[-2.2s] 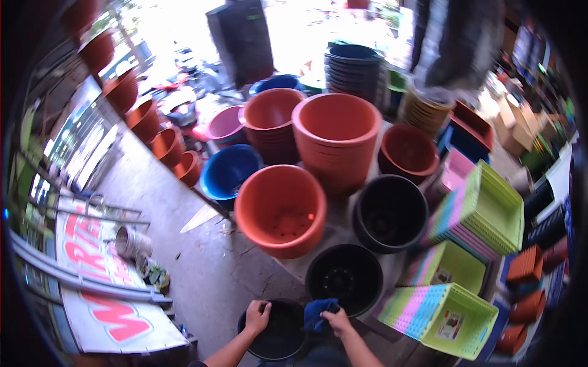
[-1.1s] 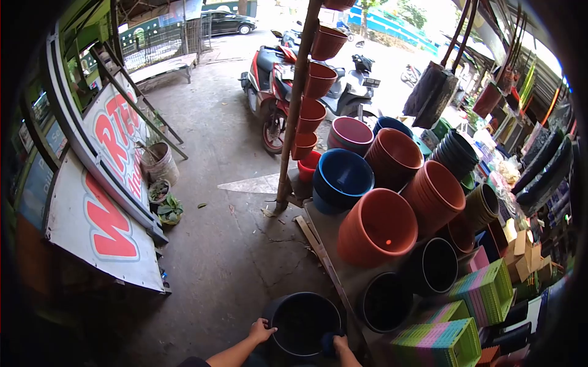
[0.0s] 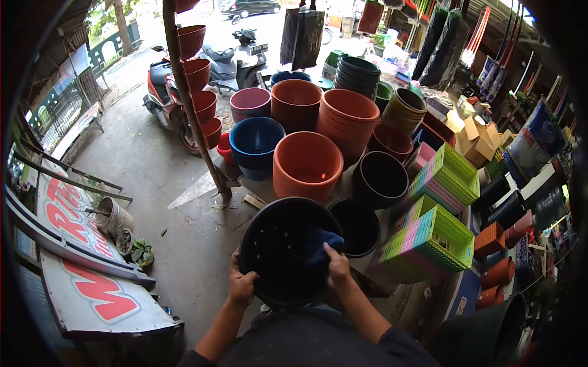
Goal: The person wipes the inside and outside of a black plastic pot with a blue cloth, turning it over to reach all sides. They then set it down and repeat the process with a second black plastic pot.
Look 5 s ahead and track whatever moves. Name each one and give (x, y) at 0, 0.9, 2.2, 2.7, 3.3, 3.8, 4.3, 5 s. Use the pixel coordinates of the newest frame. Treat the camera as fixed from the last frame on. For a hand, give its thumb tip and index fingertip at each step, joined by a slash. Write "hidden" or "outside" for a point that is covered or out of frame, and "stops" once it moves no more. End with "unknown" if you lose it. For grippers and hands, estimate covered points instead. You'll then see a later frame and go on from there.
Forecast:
black plastic pot: (290, 251) (303, 246) (306, 239) (305, 246) (298, 239) (309, 241) (272, 233) (273, 243)
blue cloth: (321, 246) hidden (272, 263) (308, 219) (278, 269) (259, 247) (317, 236) (322, 237)
left hand: (257, 276)/(246, 254) (268, 278)/(256, 255) (267, 260)/(260, 250) (274, 262)/(266, 244) (268, 256)/(262, 250) (279, 271)/(270, 247) (252, 265)/(237, 246) (249, 282)/(240, 264)
right hand: (324, 247)/(315, 244) (302, 248)/(295, 230) (273, 262)/(266, 259) (307, 234)/(295, 225) (272, 274)/(265, 277) (275, 276)/(252, 252) (309, 238)/(322, 227) (317, 238)/(320, 228)

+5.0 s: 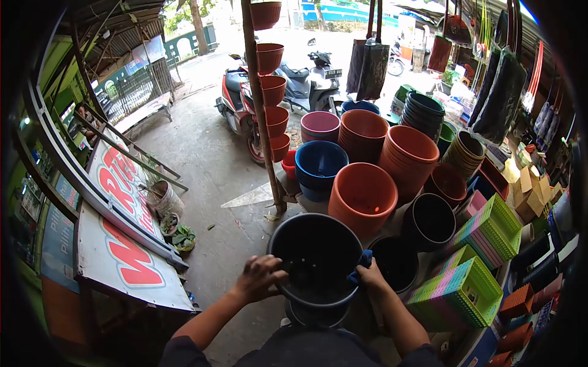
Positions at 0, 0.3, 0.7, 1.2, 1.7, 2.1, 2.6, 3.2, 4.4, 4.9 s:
black plastic pot: (315, 261) (314, 272) (295, 270) (320, 278) (322, 267) (317, 257) (292, 233) (306, 266) (310, 264) (299, 271)
blue cloth: (361, 266) (359, 260) (327, 283) (329, 267) (310, 262) (347, 216) (341, 252) (296, 260) (306, 273) (355, 241)
left hand: (282, 289)/(280, 271) (289, 304)/(286, 303) (309, 297)/(308, 297) (305, 278)/(300, 279) (295, 268)/(299, 271) (265, 263)/(275, 266) (248, 249)/(271, 235) (288, 280)/(287, 269) (294, 275)/(297, 266) (260, 274)/(270, 269)
right hand: (356, 266)/(362, 257) (353, 264)/(359, 255) (322, 280)/(336, 277) (331, 282)/(338, 255) (310, 292)/(305, 260) (348, 226)/(340, 225) (329, 265)/(329, 255) (307, 276)/(292, 239) (306, 292)/(304, 261) (356, 250)/(347, 240)

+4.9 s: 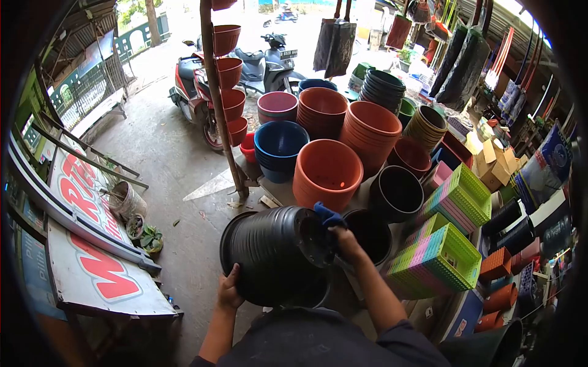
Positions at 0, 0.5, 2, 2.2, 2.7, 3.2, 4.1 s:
black plastic pot: (276, 256) (256, 253) (413, 176) (408, 184) (400, 191) (403, 187) (396, 192)
black plastic pot: (309, 294) (309, 294) (309, 294) (309, 294) (309, 294) (309, 294) (298, 285)
blue cloth: (328, 217) (315, 270) (420, 208) (410, 211) (402, 214) (398, 218) (323, 289)
left hand: (236, 265)/(245, 258) (222, 259)/(230, 251) (390, 174)/(389, 169) (389, 177)/(386, 175) (377, 187)/(371, 180) (375, 197)/(369, 193) (274, 297)/(263, 289)
right hand: (331, 227)/(319, 218) (320, 280)/(309, 267) (421, 203)/(433, 206) (412, 207)/(425, 210) (405, 210)/(419, 213) (403, 209)/(415, 215) (320, 289)/(328, 277)

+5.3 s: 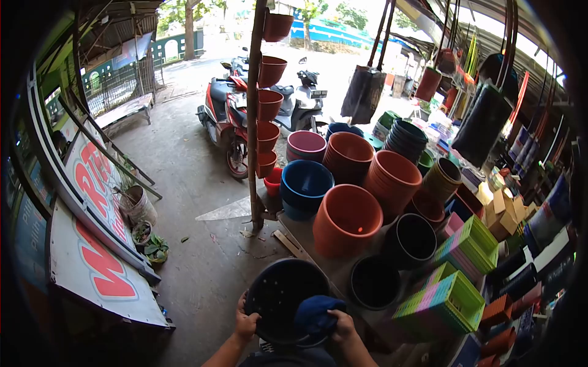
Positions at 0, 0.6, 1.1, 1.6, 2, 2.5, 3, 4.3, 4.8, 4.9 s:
black plastic pot: (288, 302) (290, 311) (282, 314) (292, 313) (300, 307) (290, 309) (281, 306) (289, 313) (286, 314) (289, 318)
blue cloth: (318, 314) hidden hidden hidden (323, 286) (311, 306) (303, 321) (328, 276) (317, 282) (310, 282)
left hand: (259, 318)/(251, 295) (254, 331)/(246, 310) (248, 332)/(242, 303) (256, 330)/(253, 303) (266, 325)/(260, 307) (253, 318)/(249, 302) (255, 315)/(253, 301) (254, 327)/(256, 307) (243, 299)/(240, 290) (250, 295)/(248, 287)
right hand: (329, 311)/(321, 309) (259, 306)/(263, 293) (300, 301)/(297, 289) (263, 321)/(261, 313) (328, 279)/(315, 270) (304, 318)/(304, 309) (307, 325)/(304, 308) (315, 288)/(328, 269) (313, 289)/(318, 277) (308, 291)/(311, 276)

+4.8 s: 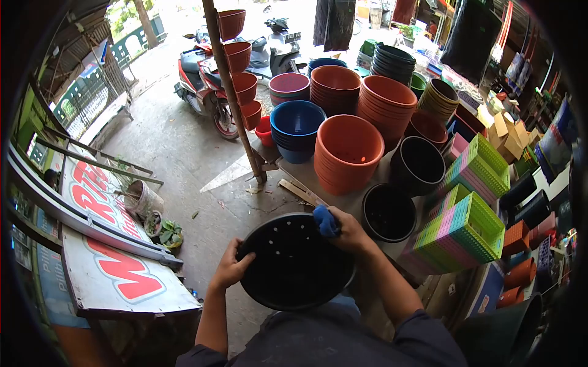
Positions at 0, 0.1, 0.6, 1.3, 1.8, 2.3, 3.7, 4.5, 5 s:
black plastic pot: (296, 261) (298, 265) (300, 256) (286, 243) (329, 245) (362, 225) (351, 250) (321, 234) (342, 247)
blue cloth: (324, 220) (316, 221) (341, 224) (332, 240) (362, 221) (349, 220) (333, 222) (347, 246) (348, 194)
left hand: (253, 256)/(247, 247) (258, 249)/(254, 242) (259, 261)/(254, 248) (272, 274)/(248, 262) (325, 261)/(317, 266) (342, 249)/(342, 251) (333, 264)/(330, 259) (294, 269)/(306, 251) (314, 274)/(316, 264)
right hand: (322, 228)/(325, 214) (316, 231)/(316, 214) (328, 233)/(339, 219) (320, 247)/(331, 240) (359, 236)/(358, 219) (367, 247)/(342, 223) (347, 240)/(323, 224) (343, 264)/(341, 242) (354, 198)/(343, 201)

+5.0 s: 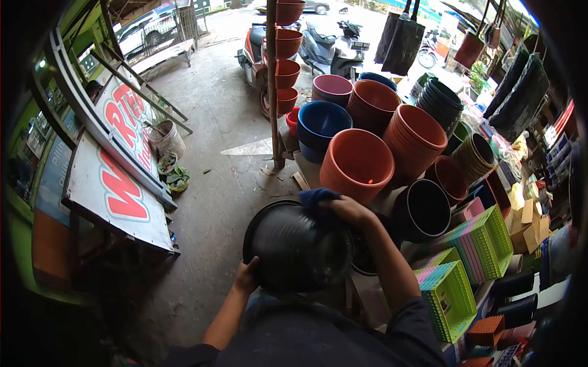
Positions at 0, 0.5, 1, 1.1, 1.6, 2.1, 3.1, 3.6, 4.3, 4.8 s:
black plastic pot: (297, 248) (293, 240) (284, 234) (283, 233) (279, 235) (325, 236) (440, 200) (427, 209) stops
blue cloth: (318, 199) (331, 233) (361, 251) (360, 253) (293, 257) (343, 284) (444, 234) (429, 236) (414, 227) (343, 218)
left hand: (257, 257)/(267, 252) (255, 246)/(270, 244) (242, 241)/(256, 236) (242, 239)/(254, 233) (275, 272)/(280, 262) (280, 237)/(275, 219) (423, 187)/(423, 184) (410, 197)/(409, 182) (409, 227)/(412, 217) (339, 244)/(339, 216)
right hand: (321, 204)/(312, 204) (321, 255)/(324, 221) (363, 260)/(355, 248) (363, 256)/(359, 244) (286, 250)/(310, 235) (344, 270)/(361, 265) (445, 229)/(457, 234) (432, 233)/(443, 237) (418, 224)/(417, 225) (339, 224)/(334, 216)

